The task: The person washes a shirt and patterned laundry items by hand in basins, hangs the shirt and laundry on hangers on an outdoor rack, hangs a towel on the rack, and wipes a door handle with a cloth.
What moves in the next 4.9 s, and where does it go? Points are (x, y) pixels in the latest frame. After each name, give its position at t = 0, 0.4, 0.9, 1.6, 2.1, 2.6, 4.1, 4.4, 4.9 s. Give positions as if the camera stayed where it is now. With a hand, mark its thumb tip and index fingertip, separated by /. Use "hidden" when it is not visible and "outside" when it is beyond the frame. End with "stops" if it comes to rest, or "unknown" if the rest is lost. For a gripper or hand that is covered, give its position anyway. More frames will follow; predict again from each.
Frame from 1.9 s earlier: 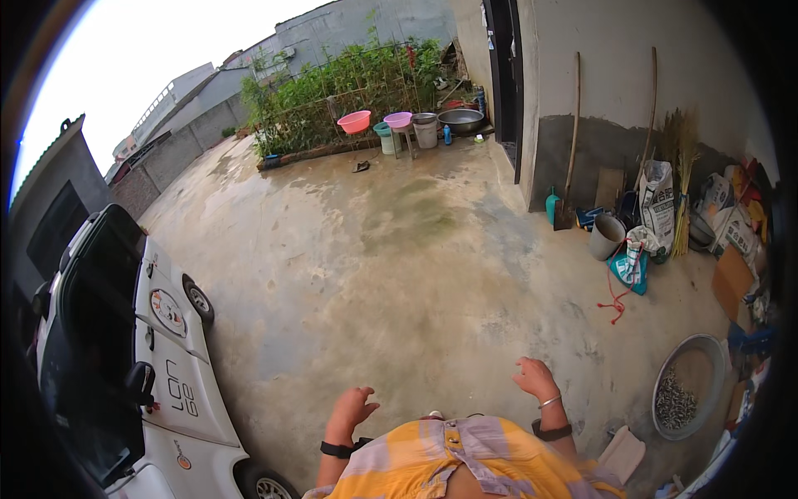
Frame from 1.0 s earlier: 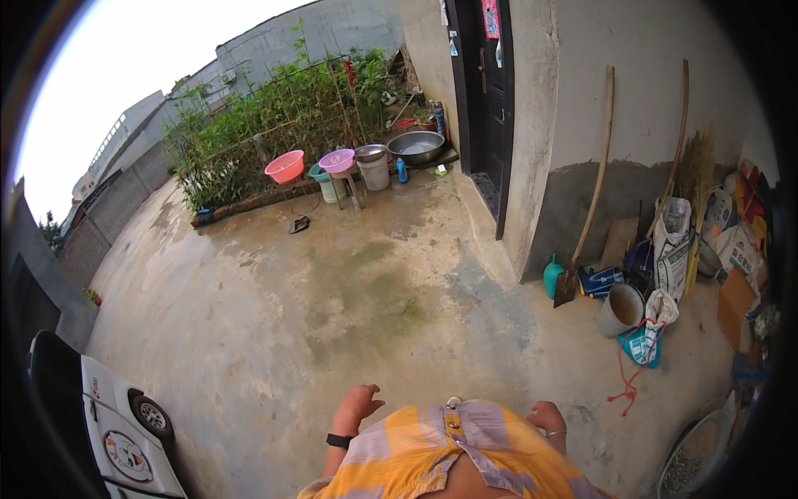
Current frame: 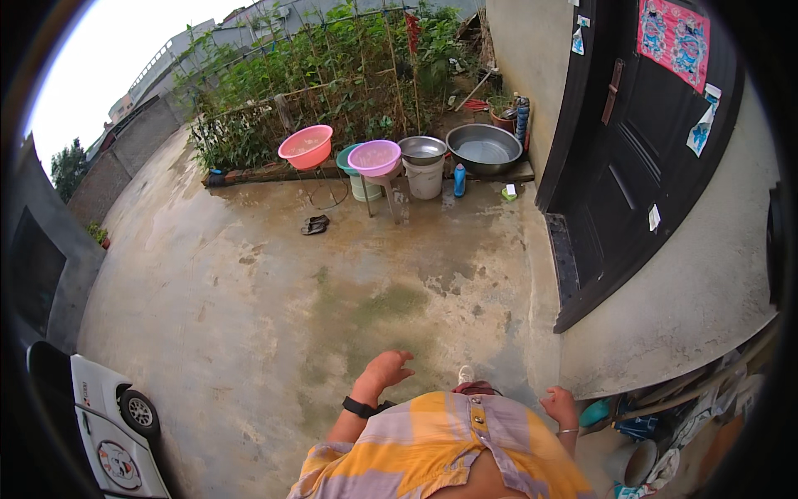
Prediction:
bunch of black patterned and pink laundry: hidden hidden (359, 151) (359, 151) (354, 148) (357, 160) (323, 115) (302, 113) (306, 137)
left hand: (409, 373)/(407, 360) (357, 255)/(349, 249) (307, 185)/(303, 185) (325, 126)/(325, 128) (347, 134)/(343, 131) (352, 144)/(352, 140) (318, 92)/(319, 91) (302, 92)/(302, 93) (306, 119)/(304, 114)
right hand: (539, 403)/(547, 394) (490, 237)/(494, 231) (392, 158)/(395, 155) (370, 129)/(376, 130) (361, 137)/(365, 139) (351, 137)/(354, 138) (360, 135)/(364, 137) (357, 131)/(360, 133) (328, 120)/(330, 121)

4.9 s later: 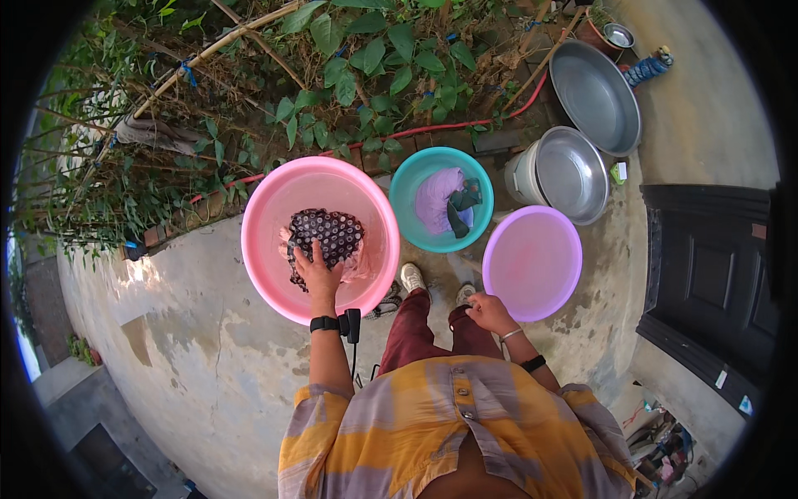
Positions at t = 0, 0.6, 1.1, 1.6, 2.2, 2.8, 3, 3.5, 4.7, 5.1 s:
lavender shirt with blue collar: (436, 200) (439, 192) (430, 195) (447, 182) (353, 231) (338, 218) (333, 216) (351, 219) (335, 235) (343, 245)
bunch of black patterned and pink laundry: (324, 246) (315, 260) (313, 281) (314, 271) (316, 283) (302, 272) stops
left hand: (336, 264)/(312, 243) (335, 268)/(331, 257) (334, 279)/(331, 279) (342, 281)/(327, 268) (341, 311)/(333, 305) (340, 276)/(328, 252) (340, 269)/(327, 246) (316, 254)/(311, 253) (327, 253)/(320, 246) (326, 268)/(322, 272)
right hand: (467, 312)/(470, 304) (423, 210)/(439, 196) (431, 193)/(435, 194) (461, 185)/(473, 184) (335, 245)/(336, 237) (348, 263)/(320, 244) (343, 244)/(325, 232) (336, 217)/(340, 215) (320, 247)/(310, 222) (316, 232)/(315, 225)

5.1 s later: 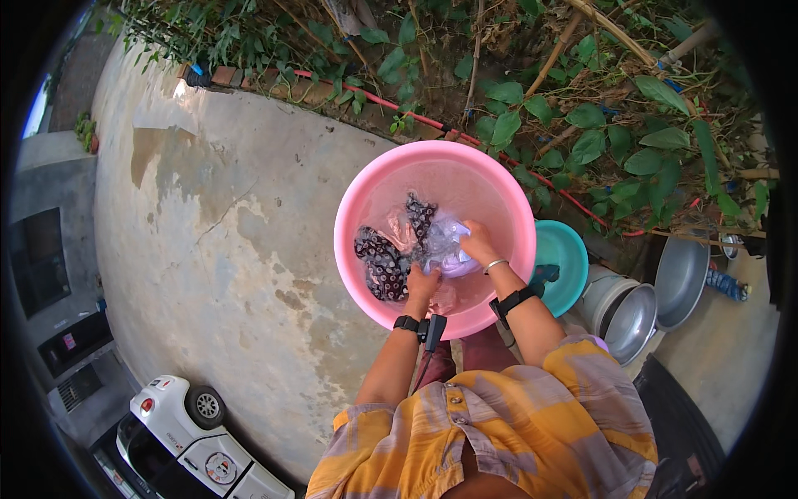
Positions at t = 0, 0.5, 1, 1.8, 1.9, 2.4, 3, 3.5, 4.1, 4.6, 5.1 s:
lavender shirt with blue collar: (449, 247) (483, 283) (474, 265) (458, 270) (472, 279) (476, 458) outside (426, 364) (426, 361) (437, 362) (454, 364)
left hand: (435, 270)/(423, 265) (456, 264)/(456, 253) (437, 267)/(441, 266) (442, 269)/(435, 266) (452, 280)/(446, 278) (489, 439)/(498, 420) unknown
right hand: (462, 239)/(462, 227) (498, 288)/(493, 274) (512, 270)/(522, 239) (483, 279)/(481, 265) (495, 290)/(493, 273) (490, 465)/(507, 453) (456, 417)/(507, 390) (479, 364)/(489, 339) (430, 444)/(440, 395) (480, 376)/(473, 334) (481, 378)/(477, 340)

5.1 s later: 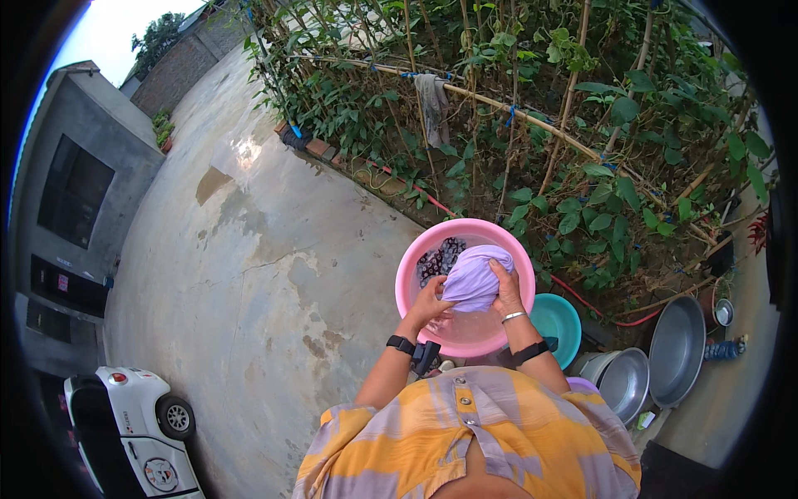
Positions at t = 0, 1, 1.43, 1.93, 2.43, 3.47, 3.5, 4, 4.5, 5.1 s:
lavender shirt with blue collar: (475, 277) (467, 281) (453, 274) (461, 290) (550, 383) (570, 410) (569, 409) (557, 395) (571, 409) (568, 410)
left hand: (456, 303)/(446, 278) (452, 272)/(456, 267) (436, 265)/(445, 262) (441, 275)/(455, 273) (541, 373)/(545, 366) (561, 412)/(571, 406) (561, 412)/(570, 407) (555, 402)/(555, 401) (574, 416)/(578, 414) (564, 438)/(569, 436)
right hand: (491, 262)/(488, 253) (470, 289)/(484, 258) (456, 267)/(458, 259) (477, 287)/(479, 279) (558, 395)/(567, 386) (552, 432)/(566, 419) (552, 431)/(565, 418) (545, 415)/(554, 411) (554, 421)/(558, 418) (567, 411)/(566, 410)

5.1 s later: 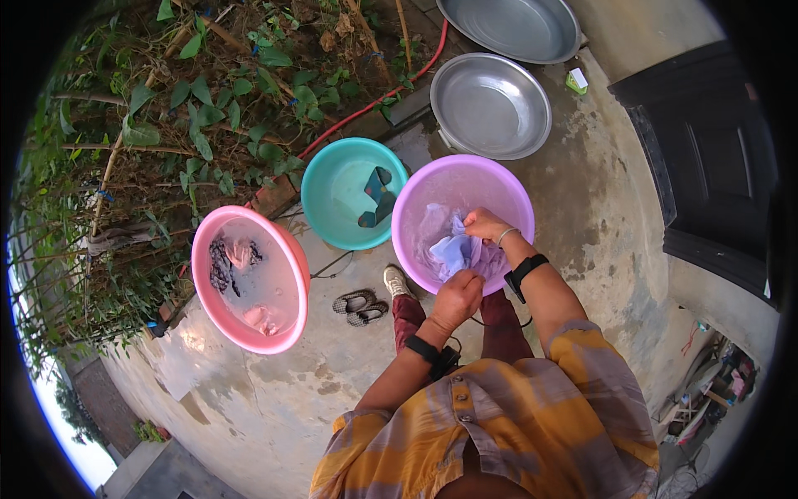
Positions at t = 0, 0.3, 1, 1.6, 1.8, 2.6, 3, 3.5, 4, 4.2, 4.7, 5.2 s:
lavender shirt with blue collar: (454, 247) (460, 249) (460, 245) (457, 230) (459, 246) (504, 344) hidden (501, 297) (469, 232) (468, 215) (496, 232) (544, 346)
left hand: (482, 290)/(484, 284) (434, 268)/(416, 259) (458, 276)/(455, 255) (451, 244)/(443, 223) (430, 250)/(419, 239) (464, 337)/(439, 334) unknown
right hand: (463, 238)/(464, 236) (504, 253)/(505, 245) (492, 270)/(496, 241) (483, 232)/(491, 202) (485, 252)/(498, 231) (572, 312)/(587, 306) unknown

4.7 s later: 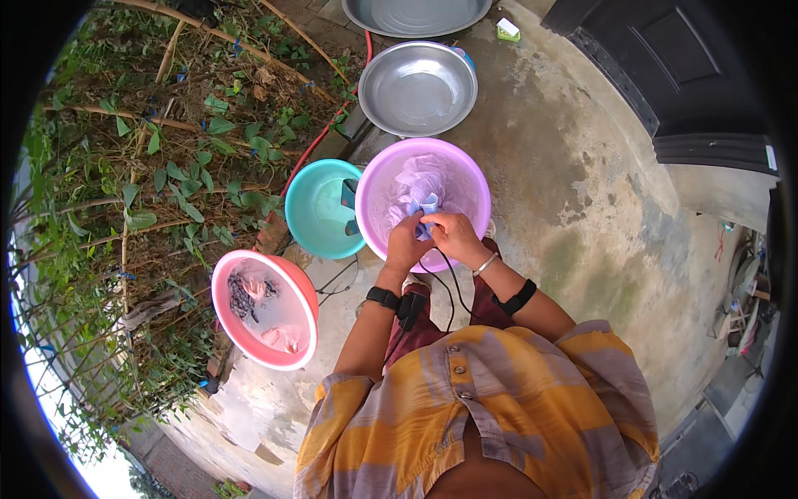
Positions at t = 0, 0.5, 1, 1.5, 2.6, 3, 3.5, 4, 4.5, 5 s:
lavender shirt with blue collar: (421, 197) (446, 281) (405, 283) (372, 263) (441, 287) (471, 299) (424, 303) (368, 284) (376, 291) (403, 250)
left hand: (432, 237)/(426, 219) (452, 291)/(447, 269) outside (315, 276)/(302, 258) (416, 284)/(442, 262) (442, 356)/(428, 299) (358, 271)/(404, 247) (339, 248)/(372, 234) (325, 259)/(358, 242) (357, 246)/(385, 224)
right hand: (434, 230)/(425, 223) (470, 293)/(481, 269) (405, 276)/(442, 235) (402, 247)/(408, 225) (486, 276)/(453, 250) (481, 298)/(483, 255) (413, 331)/(405, 274) (352, 340)/(378, 295) (351, 300)/(364, 265) (583, 253)/(576, 227)

